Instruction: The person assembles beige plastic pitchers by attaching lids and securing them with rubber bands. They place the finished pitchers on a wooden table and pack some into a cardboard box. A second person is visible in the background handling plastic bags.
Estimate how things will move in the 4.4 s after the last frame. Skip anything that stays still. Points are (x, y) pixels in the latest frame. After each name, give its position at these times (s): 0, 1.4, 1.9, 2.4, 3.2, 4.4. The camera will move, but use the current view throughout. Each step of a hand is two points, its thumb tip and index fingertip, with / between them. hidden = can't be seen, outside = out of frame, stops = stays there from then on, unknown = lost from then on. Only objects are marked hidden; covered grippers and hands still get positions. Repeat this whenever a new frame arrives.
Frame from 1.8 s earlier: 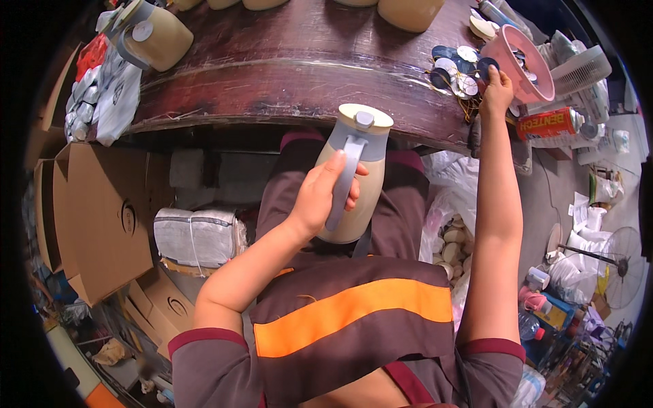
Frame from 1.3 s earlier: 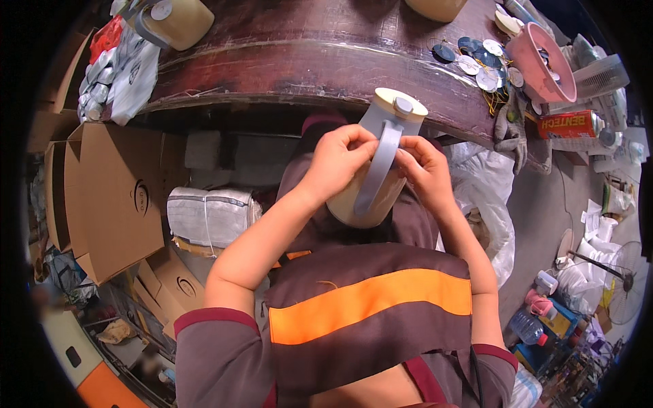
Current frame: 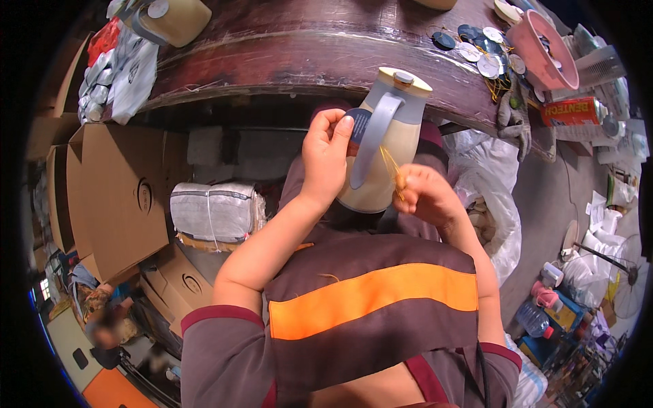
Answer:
beige pitcher with grey handle: (383, 143) (213, 33) (190, 12) stops
beige pitcher with grey handle: (437, 3) (437, 3) (437, 3) outside (377, 154) (385, 145)
round tag with elastic string: (356, 129) hidden (173, 2) stops
round tag with elastic string: hidden hidden hidden hidden (392, 150) (369, 125)
left hand: (349, 117)/(352, 119) (164, 20)/(167, 43) (187, 17)/(184, 24) (242, 54)/(242, 48) (343, 111)/(367, 123) (354, 132)/(361, 120)
right hand: (422, 169)/(411, 179) (380, 149)/(385, 133) (435, 26)/(437, 23) outside (397, 154)/(392, 148) (386, 145)/(386, 99)

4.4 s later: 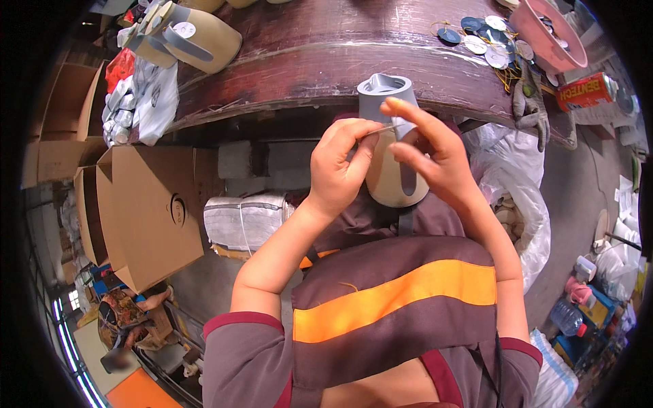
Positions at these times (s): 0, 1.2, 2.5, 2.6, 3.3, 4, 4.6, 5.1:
beige pitcher with grey handle: (393, 148) (421, 176) (400, 173) (397, 171) (385, 204) (302, 54) (239, 15) (239, 15)
beige pitcher with grey handle: outside outside outside outside outside outside outside (346, 26)
round tag with elastic string: (382, 130) (418, 168) (435, 205) (436, 209) (374, 147) (253, 57) hidden hidden
cream lid with grey lever: hidden hidden (459, 148) (464, 153) (433, 222) outside outside outside
left hand: (369, 137)/(374, 126) (408, 181)/(412, 157) (407, 196)/(407, 183) (413, 204)/(415, 188) (409, 141)/(413, 141) (254, 62)/(253, 76) (216, 74)/(203, 67) (280, 73)/(258, 45)
right hand: (400, 147)/(394, 103) (486, 238)/(492, 227) (437, 161)/(444, 133) (446, 159)/(456, 125) (415, 262)/(402, 207) (455, 112)/(450, 93) outside (388, 30)/(395, 10)

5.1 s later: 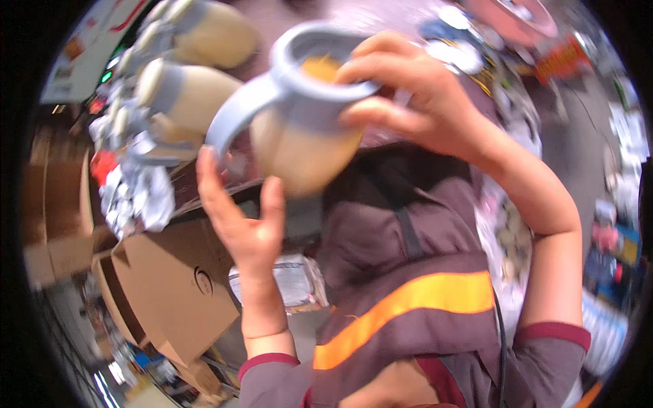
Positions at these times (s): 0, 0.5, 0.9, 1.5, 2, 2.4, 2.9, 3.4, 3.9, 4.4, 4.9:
beige pitcher with grey handle: (304, 117) (442, 230) (456, 240) (432, 240) (417, 223) (406, 251) (411, 205) (399, 200) (403, 215) (407, 224) (394, 211)
round tag with elastic string: hidden (408, 49) (408, 49) (408, 49) (408, 49) (408, 49) (405, 49) (410, 180) (364, 204) (385, 202) (425, 166)
cream lid with grey lever: hidden hidden hidden (458, 198) (459, 180) (459, 255) (399, 142) (384, 144) (387, 159) (400, 154) (375, 160)
left hand: (258, 175)/(226, 154) (384, 206)/(380, 198) (409, 222)/(410, 207) (404, 217)/(402, 207) (423, 240)/(424, 215) (390, 213)/(385, 210) (383, 191)/(391, 205) (379, 194)/(383, 187) (344, 198)/(339, 194) (367, 205)/(365, 194) (360, 204)/(356, 212)
right hand: (349, 104)/(349, 71) (488, 245)/(497, 241) (490, 232)/(496, 224) (431, 209)/(427, 188) (440, 188)/(444, 154) (422, 261)/(417, 220) (400, 53)/(405, 41) (416, 180)/(415, 172) (434, 197)/(409, 187) (387, 212)/(384, 164) (420, 151)/(413, 142)

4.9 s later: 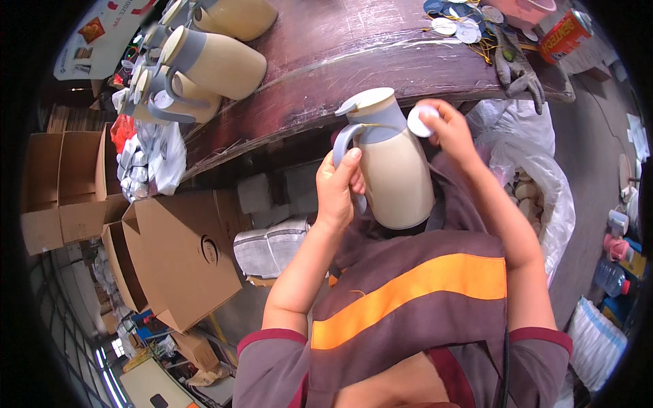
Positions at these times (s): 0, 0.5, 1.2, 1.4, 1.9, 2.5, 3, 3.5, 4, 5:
beige pitcher with grey handle: (390, 161) (231, 104) (212, 77) stops
beige pitcher with grey handle: outside outside outside outside outside (407, 177) (410, 167) (408, 172) (408, 190) (405, 178)
round tag with elastic string: (422, 120) hidden hidden hidden hidden (185, 90) hidden hidden hidden hidden
cream lid with grey lever: (367, 100) (178, 74) (165, 61) stops
cream lid with grey lever: hidden hidden hidden hidden hidden hidden hidden (513, 193) (445, 153) (460, 143)
left hand: (357, 152)/(354, 162) (209, 127)/(210, 122) (266, 113)/(262, 110) (298, 100)/(295, 101) (298, 103)/(295, 102) (417, 148)/(408, 151) (416, 131)/(403, 141) (407, 152)/(397, 156) (411, 203)/(407, 191) (438, 206)/(436, 180)
right hand: (422, 113)/(416, 107) (407, 147)/(400, 139) (344, 32)/(344, 28) outside outside (502, 159)/(498, 154) (505, 238)/(513, 238) (521, 194)/(526, 183) (440, 165)/(447, 121) (450, 137)/(450, 116)

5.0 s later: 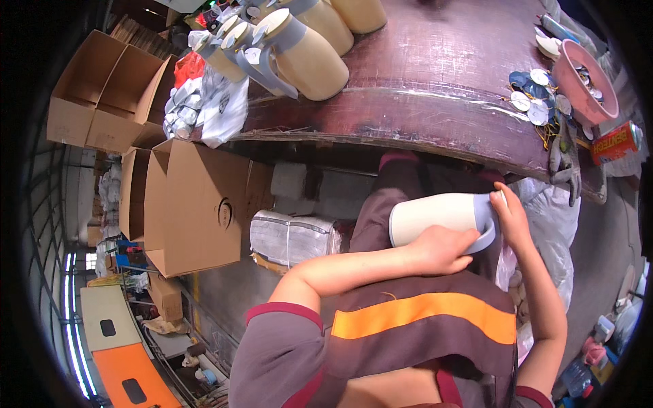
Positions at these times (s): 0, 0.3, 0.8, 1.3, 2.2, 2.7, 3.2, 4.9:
beige pitcher with grey handle: (441, 219) (424, 233) (446, 230) (437, 200) (439, 191) (437, 195) (393, 159) (284, 66)
round tag with elastic string: (520, 101) (520, 101) (520, 101) (495, 149) (429, 174) (479, 151) (383, 127) hidden
cream lid with grey lever: (499, 207) (460, 246) (491, 188) (456, 140) (430, 135) (428, 141) (367, 94) (249, 36)
left hand: (463, 254)/(469, 231) (439, 190)/(443, 186) (455, 218)/(447, 221) (428, 194)/(427, 201) (411, 180)/(411, 173) (442, 201)/(445, 195) (362, 165)/(368, 153) (313, 121)/(313, 117)
right hand: (493, 199)/(498, 181) (448, 291)/(444, 243) (481, 182)/(474, 167) (490, 173)/(496, 150) (467, 189)/(455, 170) (464, 170)/(466, 161) (466, 196)/(469, 180) outside

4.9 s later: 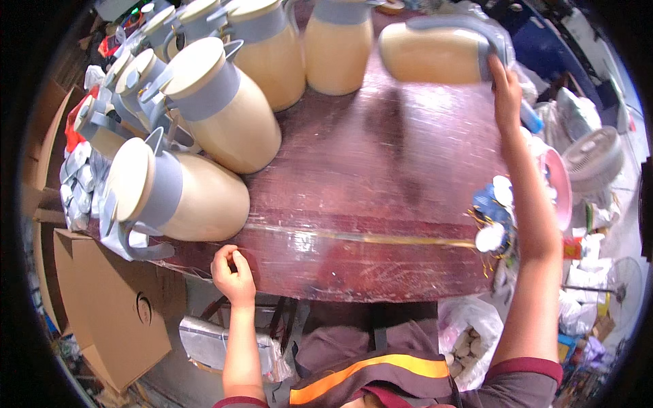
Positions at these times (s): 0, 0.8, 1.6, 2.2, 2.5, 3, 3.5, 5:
beige pitcher with grey handle: (441, 53) (473, 319) (442, 373) (421, 382) (401, 373) (400, 370) (403, 371) (403, 377)
left hand: (237, 253)/(235, 247) (351, 377)/(357, 370) outside/(422, 402) (421, 390)/(415, 379) outside/(405, 405) outside/(405, 404) outside/(406, 403) (407, 371)/(401, 364)
right hand: (496, 63)/(487, 72) (524, 332)/(528, 313) (467, 371)/(476, 364) (451, 335)/(458, 326) (435, 350)/(439, 346) (441, 354)/(447, 350) (464, 372)/(463, 356) (428, 394)/(432, 369)

